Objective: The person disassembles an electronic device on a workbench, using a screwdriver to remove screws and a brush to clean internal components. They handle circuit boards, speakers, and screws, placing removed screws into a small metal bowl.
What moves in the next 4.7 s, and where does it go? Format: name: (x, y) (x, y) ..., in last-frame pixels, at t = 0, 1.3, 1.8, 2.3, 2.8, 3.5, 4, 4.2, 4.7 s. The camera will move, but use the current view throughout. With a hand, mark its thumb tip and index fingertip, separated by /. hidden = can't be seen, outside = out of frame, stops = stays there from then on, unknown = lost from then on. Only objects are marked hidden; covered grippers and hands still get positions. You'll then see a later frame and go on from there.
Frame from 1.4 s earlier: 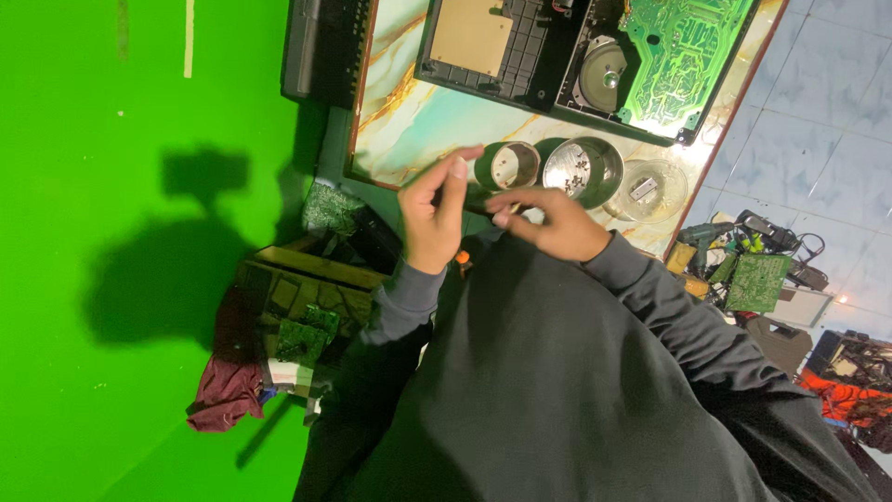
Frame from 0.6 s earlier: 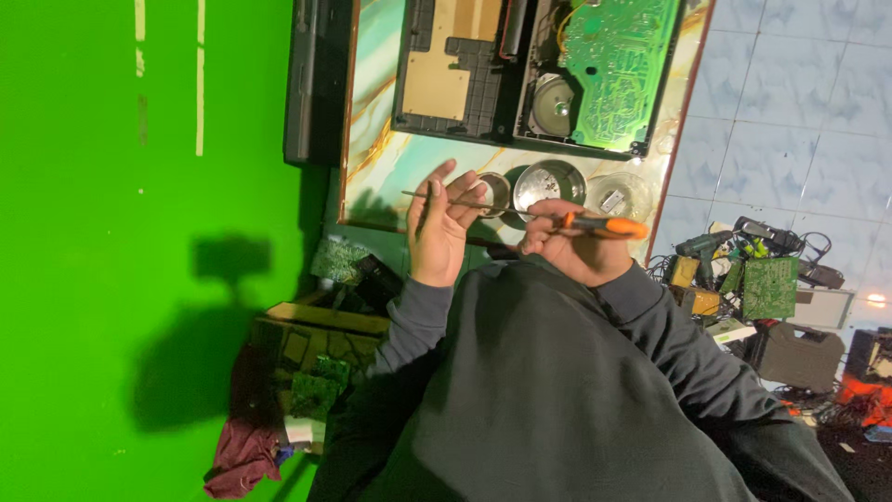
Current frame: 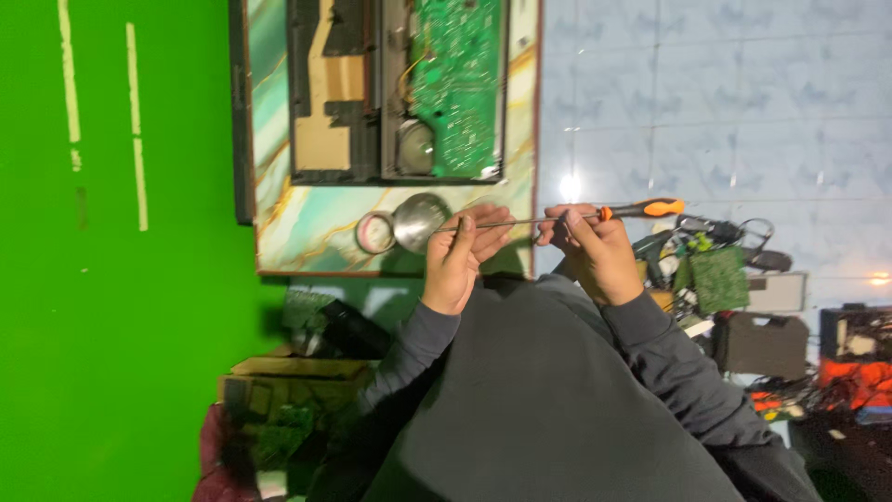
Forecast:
long screwdriver with orange and black handle: (571, 218) outside outside outside outside outside outside outside outside
left hand: (467, 217)/(492, 208) outside outside outside outside outside outside outside outside
right hand: (572, 215)/(551, 213) outside outside outside outside outside outside outside outside

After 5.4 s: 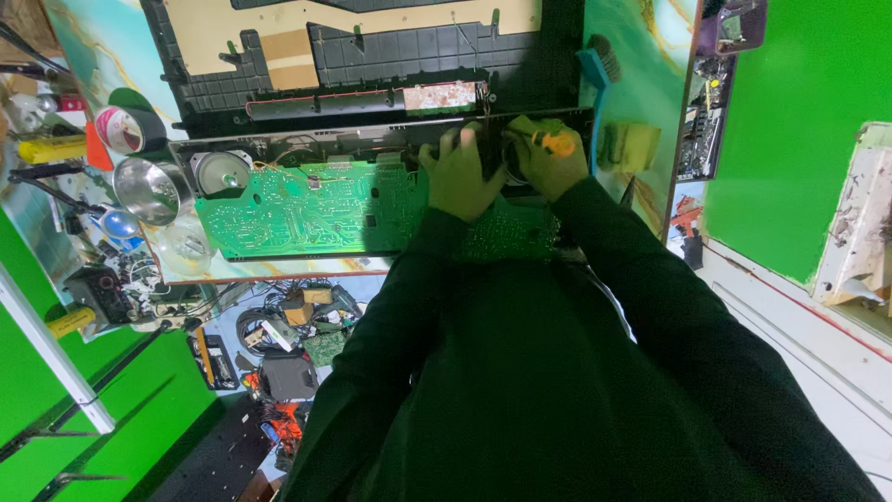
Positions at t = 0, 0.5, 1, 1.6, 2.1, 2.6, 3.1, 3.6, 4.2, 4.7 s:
long screwdriver with orange and black handle: (552, 142) (524, 153) (536, 176) (529, 192) (521, 194) (546, 184) (512, 179) (519, 151) (512, 166) (513, 158)
left hand: (506, 168)/(475, 127) (528, 167)/(521, 125) (525, 182)/(535, 159) (524, 202)/(532, 171) (516, 193)/(526, 183) (536, 189)/(534, 174) (515, 180)/(521, 163) (523, 160)/(531, 131) (523, 167)/(516, 140) (519, 164)/(510, 129)
right hand: (515, 142)/(511, 132) (513, 146)/(512, 132) (569, 172)/(566, 140) (512, 206)/(535, 192) (522, 207)/(501, 187) (535, 197)/(559, 165) (514, 182)/(490, 160) (525, 151)/(515, 133) (513, 185)/(504, 150) (508, 171)/(504, 147)

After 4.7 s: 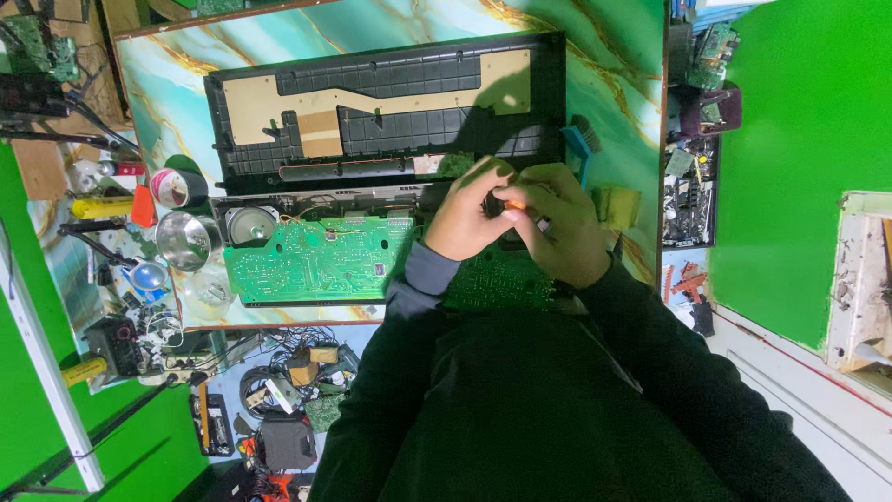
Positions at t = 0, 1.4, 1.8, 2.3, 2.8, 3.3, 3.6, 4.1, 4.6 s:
left hand: (517, 210)/(511, 181) (518, 203)/(519, 181) (519, 216)/(517, 198) (520, 216)/(518, 195) (511, 220)/(513, 199) (515, 219)/(518, 204) (513, 215)/(516, 196) (514, 205)/(505, 187) (510, 210)/(508, 191)

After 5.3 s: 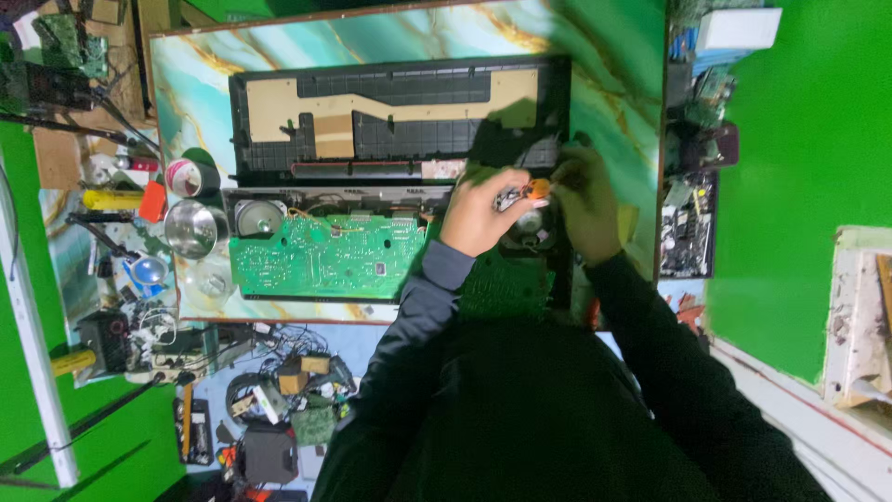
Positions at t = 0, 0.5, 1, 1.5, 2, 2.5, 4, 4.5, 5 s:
long screwdriver with orange and black handle: (535, 188) (563, 185) (581, 183) (670, 183) (679, 185) (665, 188) (320, 426) outside outside
small metal screw: hidden hidden hidden hidden (523, 217) (494, 216) (295, 398) outside hidden
left hand: (533, 200)/(527, 176) (499, 199)/(500, 178) (498, 217)/(493, 198) (522, 235)/(515, 215) (521, 229)/(518, 219) (486, 220)/(496, 223) (288, 410)/(299, 394) outside/(184, 489) (43, 480)/(63, 464)
right hand: (556, 187)/(562, 149) (528, 191)/(523, 187) (532, 192)/(527, 191) (568, 205)/(560, 207) (570, 206)/(557, 208) (575, 201)/(560, 205) (285, 442)/(261, 431) outside (38, 476)/(39, 469)

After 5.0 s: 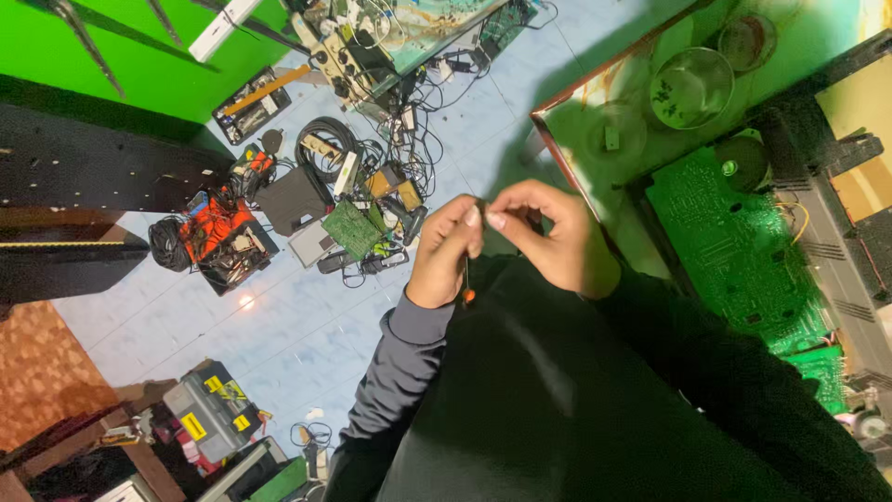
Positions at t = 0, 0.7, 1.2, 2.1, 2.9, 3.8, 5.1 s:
long screwdriver with orange and black handle: (467, 279) outside outside outside outside outside (710, 261)
left hand: (473, 214)/(491, 219) outside outside outside (726, 1)/(712, 32) outside/(798, 46) (769, 255)/(738, 251)
right hand: (495, 221)/(495, 211) outside outside outside (719, 25)/(721, 36) outside/(721, 11) (640, 288)/(650, 284)

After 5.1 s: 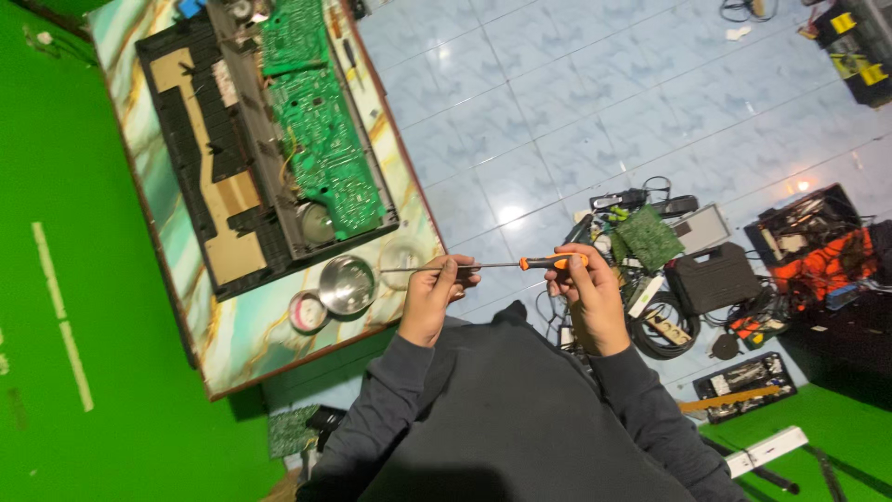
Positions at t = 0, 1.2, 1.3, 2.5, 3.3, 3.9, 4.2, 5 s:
long screwdriver with orange and black handle: (499, 265) outside outside outside outside outside outside outside
left hand: (451, 260)/(471, 263) outside outside outside outside outside outside outside
right hand: (575, 258)/(559, 252) outside outside outside outside outside outside outside

